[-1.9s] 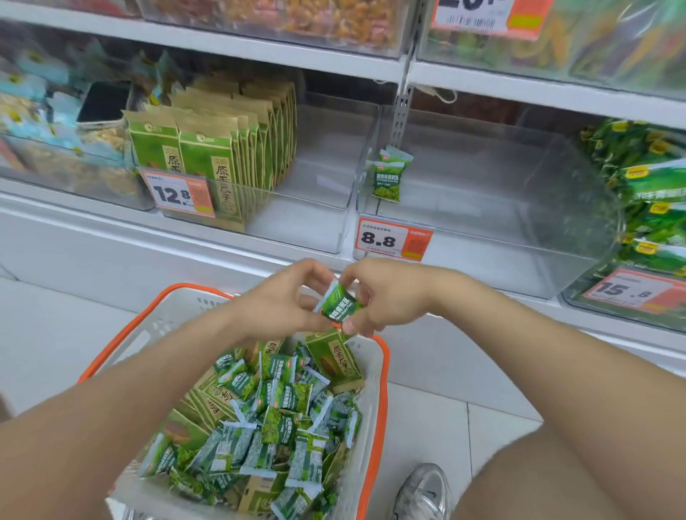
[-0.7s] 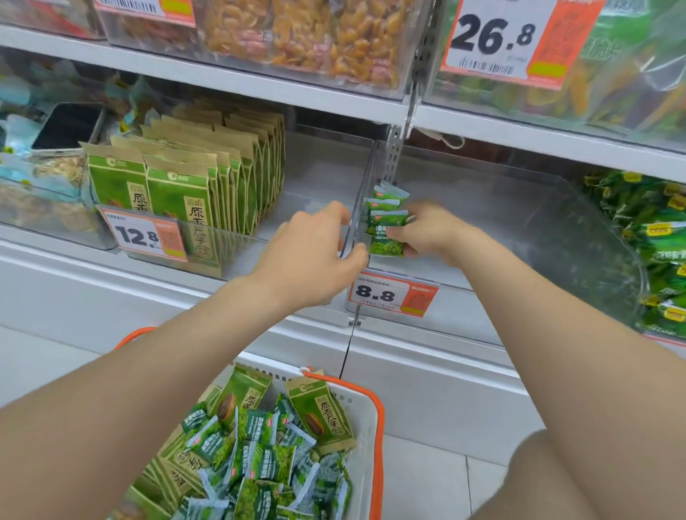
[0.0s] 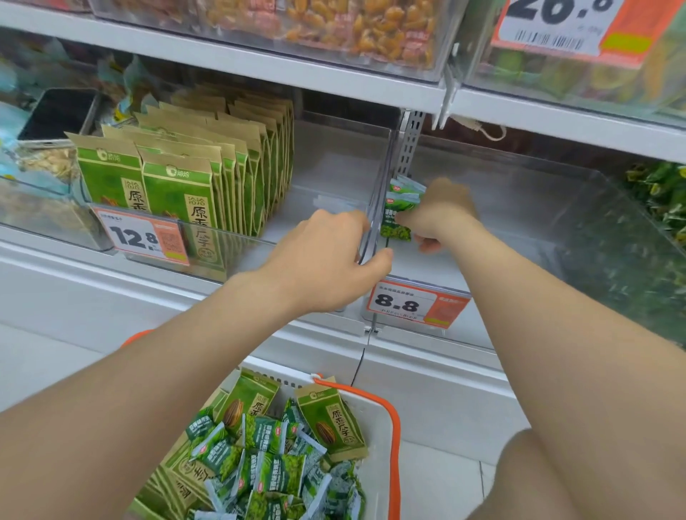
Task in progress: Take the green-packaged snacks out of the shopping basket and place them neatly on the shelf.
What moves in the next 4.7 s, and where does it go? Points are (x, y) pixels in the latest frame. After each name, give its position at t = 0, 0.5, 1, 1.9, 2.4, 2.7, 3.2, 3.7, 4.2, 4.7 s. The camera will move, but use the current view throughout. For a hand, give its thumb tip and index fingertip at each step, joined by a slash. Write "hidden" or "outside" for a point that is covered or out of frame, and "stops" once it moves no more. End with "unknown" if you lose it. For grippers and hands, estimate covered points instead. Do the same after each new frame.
small green snack packet: hidden hidden hidden (367, 425) (381, 290) (388, 261) (420, 214) (399, 221) stops
left hand: (389, 249)/(360, 243) (363, 253)/(350, 251) (332, 462)/(325, 469) (358, 412)/(364, 425) (356, 275)/(367, 293) (347, 254)/(356, 260) (375, 240)/(380, 209) (385, 241)/(374, 200) (391, 250)/(372, 208) (359, 365)/(347, 368)
right hand: (405, 218)/(418, 221) (424, 201)/(419, 219) (373, 448)/(394, 460) (376, 381)/(375, 380) (365, 324)/(375, 283) (398, 272)/(388, 252) (427, 208)/(437, 213) (408, 224)/(415, 210) (427, 230)/(434, 222) (376, 378)/(378, 376)

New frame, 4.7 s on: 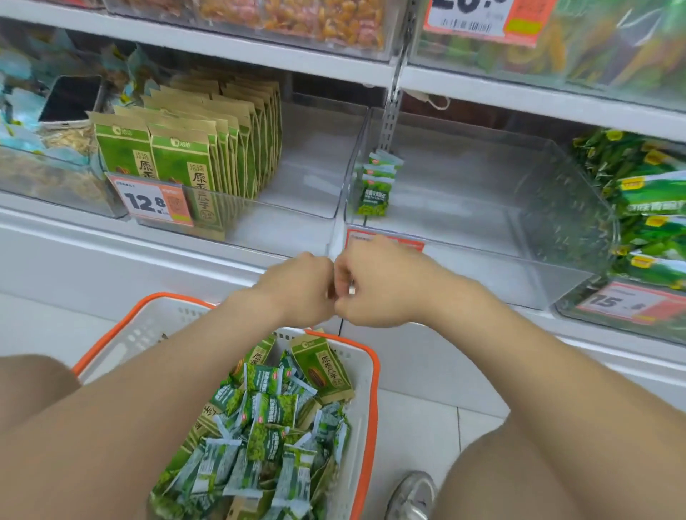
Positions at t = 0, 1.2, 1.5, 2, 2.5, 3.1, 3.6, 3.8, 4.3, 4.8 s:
small green snack packet: hidden (352, 376) (358, 332) (369, 235) (379, 196) (369, 205) (366, 205) stops
left hand: (336, 301)/(326, 303) (343, 338)/(350, 352) (357, 289)/(355, 291) (345, 190)/(344, 200) (357, 210)/(351, 160) (354, 208)/(349, 154) (324, 260)/(312, 259) (295, 334)/(287, 339) (256, 378)/(268, 365) (298, 343)/(287, 353)
right hand: (345, 302)/(348, 303) (375, 336)/(378, 341) (354, 325)/(362, 318) (368, 237)/(368, 249) (384, 194)/(399, 198) (383, 210)/(398, 204) (331, 230)/(342, 239) (316, 328)/(329, 323) (314, 350)/(321, 353) (322, 314)/(306, 309)

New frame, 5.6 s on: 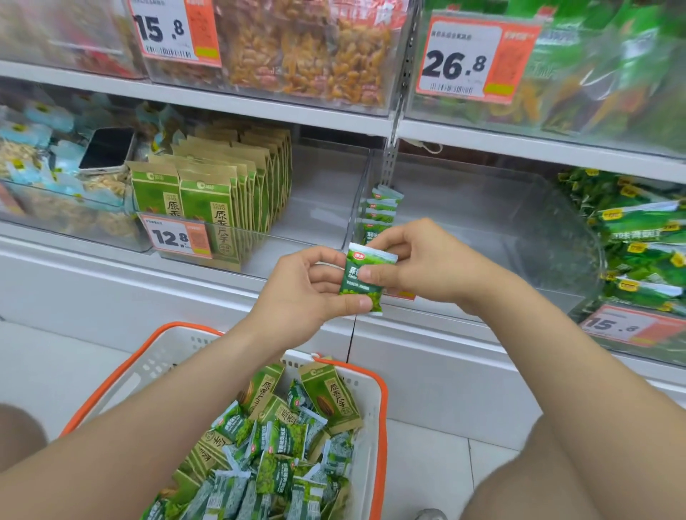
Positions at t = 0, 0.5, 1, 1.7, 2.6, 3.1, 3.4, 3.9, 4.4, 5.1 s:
small green snack packet: (366, 279) (383, 238) (374, 240) hidden (377, 239) stops
small green snack packet: hidden hidden hidden hidden hidden hidden hidden hidden (297, 382) (359, 303)
left hand: (367, 310)/(349, 271) (343, 241)/(340, 226) (349, 246)/(344, 238) (334, 303)/(324, 303) (271, 392)/(292, 388) (274, 404)/(291, 383) (279, 419)/(294, 396) (265, 406)/(280, 396) (292, 367)/(298, 364) (346, 278)/(339, 272)
right hand: (362, 278)/(363, 265) (378, 241)/(397, 231) (373, 243)/(393, 222) (349, 256)/(360, 261) (331, 372)/(332, 366) (328, 380)/(330, 372) (335, 380)/(335, 375) (332, 381)/(329, 374) (340, 364)/(341, 368) (339, 305)/(353, 300)

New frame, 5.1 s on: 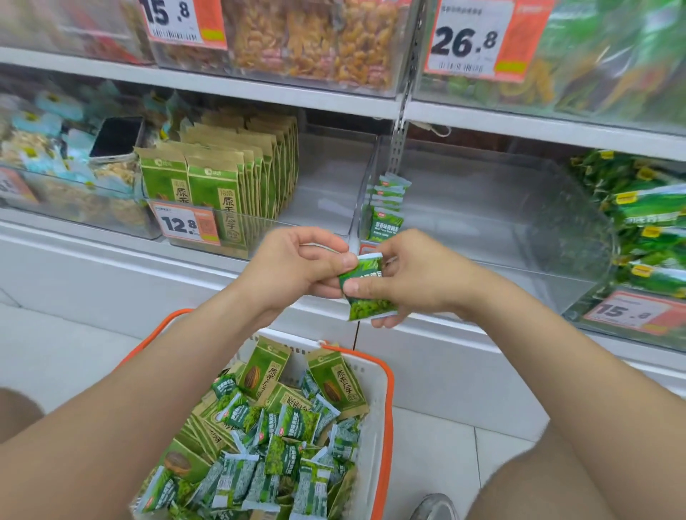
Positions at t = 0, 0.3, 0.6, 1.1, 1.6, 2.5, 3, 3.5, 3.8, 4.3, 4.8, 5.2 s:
small green snack packet: (366, 287) (391, 219) (388, 220) (379, 228) (381, 229) (386, 225) (386, 225) (386, 225) (386, 225) hidden hidden hidden
small green snack packet: hidden hidden hidden hidden hidden hidden (318, 415) (364, 321) (383, 272) (389, 226) (383, 227) (383, 226)
left hand: (353, 262)/(346, 257) (351, 234)/(363, 221) (364, 226)/(358, 192) (363, 220)/(360, 191) (361, 225)/(357, 198) (266, 440)/(306, 411) (309, 401)/(314, 387) (360, 290)/(355, 291) (350, 235)/(348, 248) (339, 245)/(358, 217) (337, 249)/(353, 237) (339, 251)/(355, 241)
right hand: (346, 288)/(359, 285) (382, 192)/(394, 217) (371, 220)/(393, 221) (377, 246)/(395, 226) (381, 246)/(412, 235) (339, 397)/(354, 404) (349, 373)/(359, 381) (354, 336)/(363, 323) (370, 281)/(376, 277) (387, 236)/(400, 212) (384, 247)/(412, 228) (387, 265)/(399, 266)

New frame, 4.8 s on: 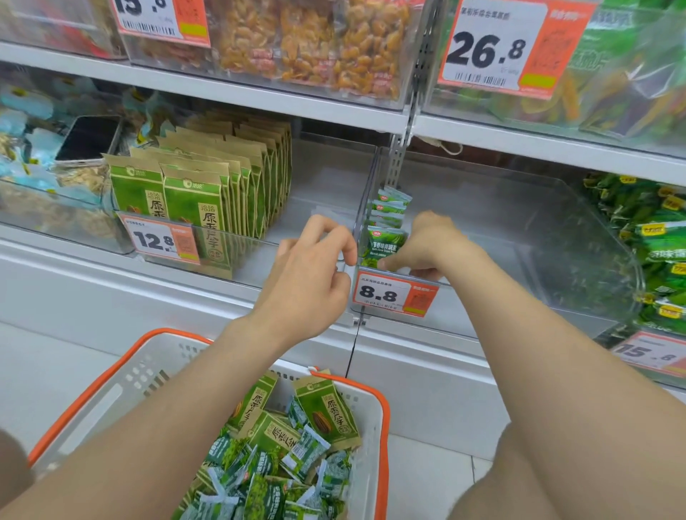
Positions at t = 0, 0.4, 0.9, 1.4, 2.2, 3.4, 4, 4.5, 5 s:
small green snack packet: hidden hidden hidden hidden hidden hidden hidden (304, 436) (370, 323)
left hand: (332, 275)/(351, 263) (334, 277)/(353, 268) (331, 279)/(352, 271) (331, 280)/(353, 273) (336, 304)/(345, 302) (333, 350)/(330, 351) (259, 498)/(296, 460) (302, 447)/(307, 421) (377, 352)/(350, 312)
right hand: (383, 270)/(413, 249) (386, 291)/(399, 293) (390, 254)/(385, 248) (370, 259)/(397, 247) (385, 281)/(387, 288) (349, 293)/(363, 305) (337, 460)/(335, 457) (361, 414)/(366, 426) (366, 343)/(374, 331)

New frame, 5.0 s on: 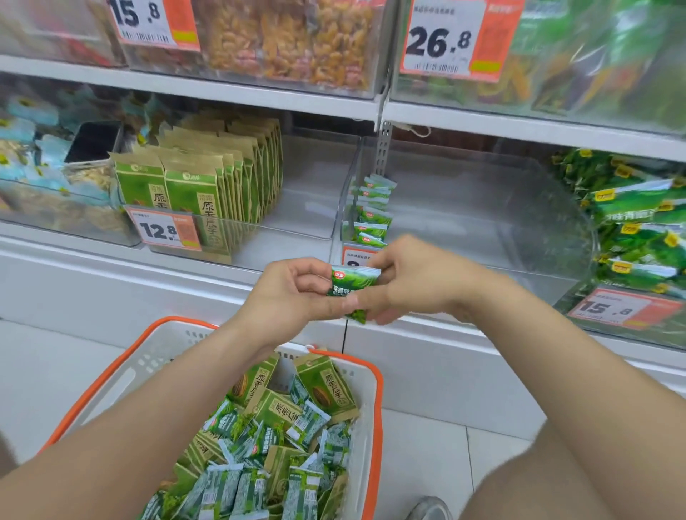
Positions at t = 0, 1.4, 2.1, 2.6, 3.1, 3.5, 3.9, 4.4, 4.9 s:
small green snack packet: (353, 289) (367, 235) (367, 238) (368, 241) (368, 233) (368, 233) (368, 233) (368, 233) hidden
small green snack packet: (301, 494) (301, 494) (301, 494) (301, 494) (301, 494) (301, 494) (312, 486) (346, 335) (381, 218)
left hand: (360, 314)/(336, 283) (321, 253)/(349, 227) (322, 254)/(349, 230) (320, 256)/(338, 236) (325, 361)/(313, 367) (305, 495)/(311, 450) (323, 480)/(321, 452) (334, 335)/(348, 338) (329, 252)/(344, 262)
right hand: (349, 306)/(358, 297) (367, 251)/(385, 236) (363, 252)/(366, 206) (363, 247)/(385, 195) (338, 350)/(339, 352) (342, 404)/(345, 401) (345, 389)/(337, 385) (347, 347)/(346, 327) (380, 215)/(382, 206)

